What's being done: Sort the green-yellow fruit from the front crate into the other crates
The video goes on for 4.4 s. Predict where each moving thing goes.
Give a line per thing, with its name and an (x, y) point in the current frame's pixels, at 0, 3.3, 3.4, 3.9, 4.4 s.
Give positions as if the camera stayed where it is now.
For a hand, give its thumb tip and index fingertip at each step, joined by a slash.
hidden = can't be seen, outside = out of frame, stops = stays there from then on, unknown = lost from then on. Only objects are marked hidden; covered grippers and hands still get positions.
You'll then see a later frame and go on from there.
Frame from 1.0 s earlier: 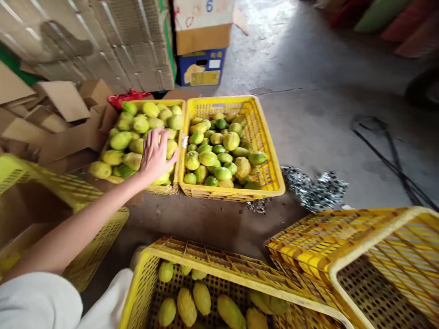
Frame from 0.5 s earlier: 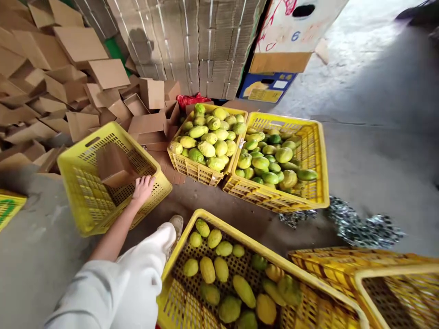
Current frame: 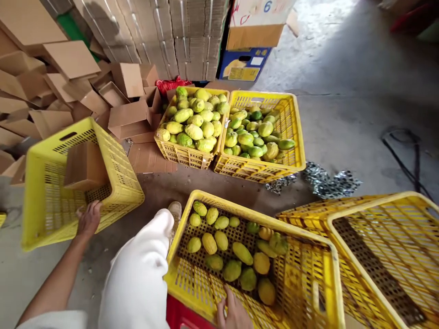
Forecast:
empty golden-yellow plastic crate: (374, 260) (52, 222) (63, 231) (100, 216) (123, 199)
right hand: (225, 298)/(220, 286) outside (25, 175)/(20, 154) (103, 168)/(101, 166) (322, 313)/(344, 327)

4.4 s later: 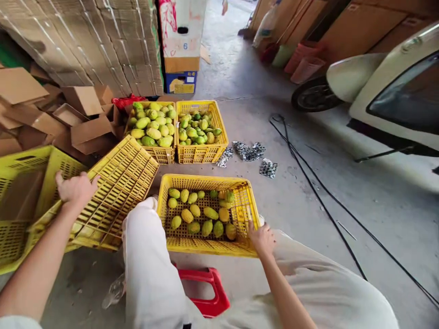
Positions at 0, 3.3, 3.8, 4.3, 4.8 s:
large bumpy green-yellow fruit: hidden hidden hidden (189, 210) (213, 181)
smaller smooth green-yellow fruit: hidden hidden hidden (221, 200) (242, 191)
left hand: (100, 177)/(84, 184) (192, 195)/(190, 191) (194, 225)/(191, 215) (203, 197)/(195, 192) (212, 181)/(206, 174)
right hand: (253, 220)/(264, 223) (218, 205)/(216, 205) (212, 198)/(207, 193) (216, 199)/(218, 197) (238, 192)/(236, 186)

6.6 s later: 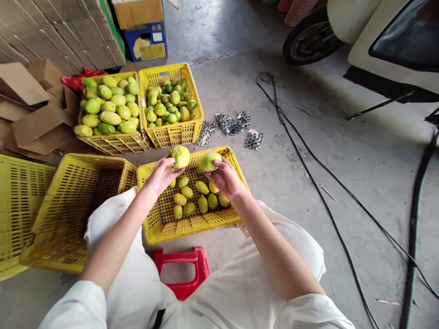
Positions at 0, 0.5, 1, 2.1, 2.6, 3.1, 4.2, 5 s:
large bumpy green-yellow fruit: (180, 156) (177, 156) (175, 158) (183, 161) (186, 163) (182, 161) (183, 160) (179, 157)
left hand: (175, 158)/(174, 153) (175, 156)/(172, 155) (177, 156)/(173, 154) (186, 166)/(177, 153) (184, 165)/(183, 156) (179, 160)/(178, 153) (178, 159)/(176, 155) (178, 155)/(173, 152)

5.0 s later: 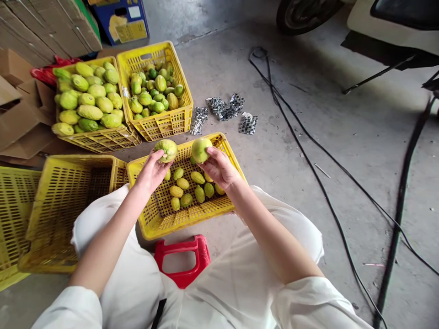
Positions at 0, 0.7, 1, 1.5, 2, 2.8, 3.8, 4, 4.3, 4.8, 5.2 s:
left hand: (164, 148)/(159, 145) (167, 153)/(163, 148) (166, 151)/(162, 148) (169, 157)/(168, 146) (170, 155)/(168, 145) (166, 153)/(167, 144) (157, 145)/(158, 146) (156, 145)/(156, 146) (155, 145)/(154, 147) (158, 145)/(158, 148) (160, 151)/(161, 150)

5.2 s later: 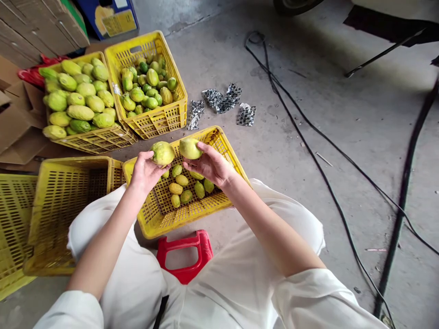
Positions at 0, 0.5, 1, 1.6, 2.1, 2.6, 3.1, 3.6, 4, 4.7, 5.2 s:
left hand: (153, 149)/(154, 149) (154, 148)/(155, 144) (156, 146)/(156, 143) (149, 141)/(153, 143) (151, 134)/(155, 142) (161, 148)/(158, 147) (156, 148)/(158, 145) (155, 145)/(153, 144) (166, 152)/(153, 141) (159, 146)/(154, 149) (169, 150)/(158, 144)
right hand: (192, 142)/(191, 144) (186, 150)/(189, 143) (188, 146)/(194, 142) (183, 152)/(188, 145) (180, 157)/(189, 147) (188, 144)/(193, 140) (183, 147)/(187, 139) (188, 139)/(187, 138) (182, 153)/(185, 143) (187, 143)/(191, 138) (183, 148)/(186, 141)

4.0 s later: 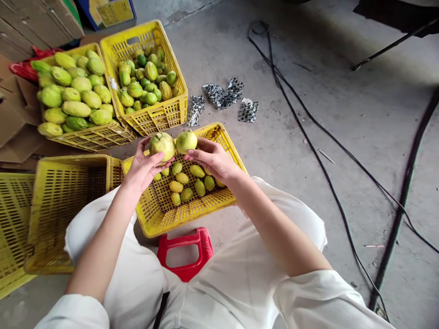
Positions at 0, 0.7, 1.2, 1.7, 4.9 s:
left hand: (165, 152)/(152, 140) (158, 145)/(153, 148) (169, 149)/(157, 142) (163, 149)/(159, 147) unknown
right hand: (182, 153)/(185, 141) (188, 141)/(192, 136) (183, 147)/(186, 139) (183, 147)/(193, 142) (195, 206)/(194, 204)

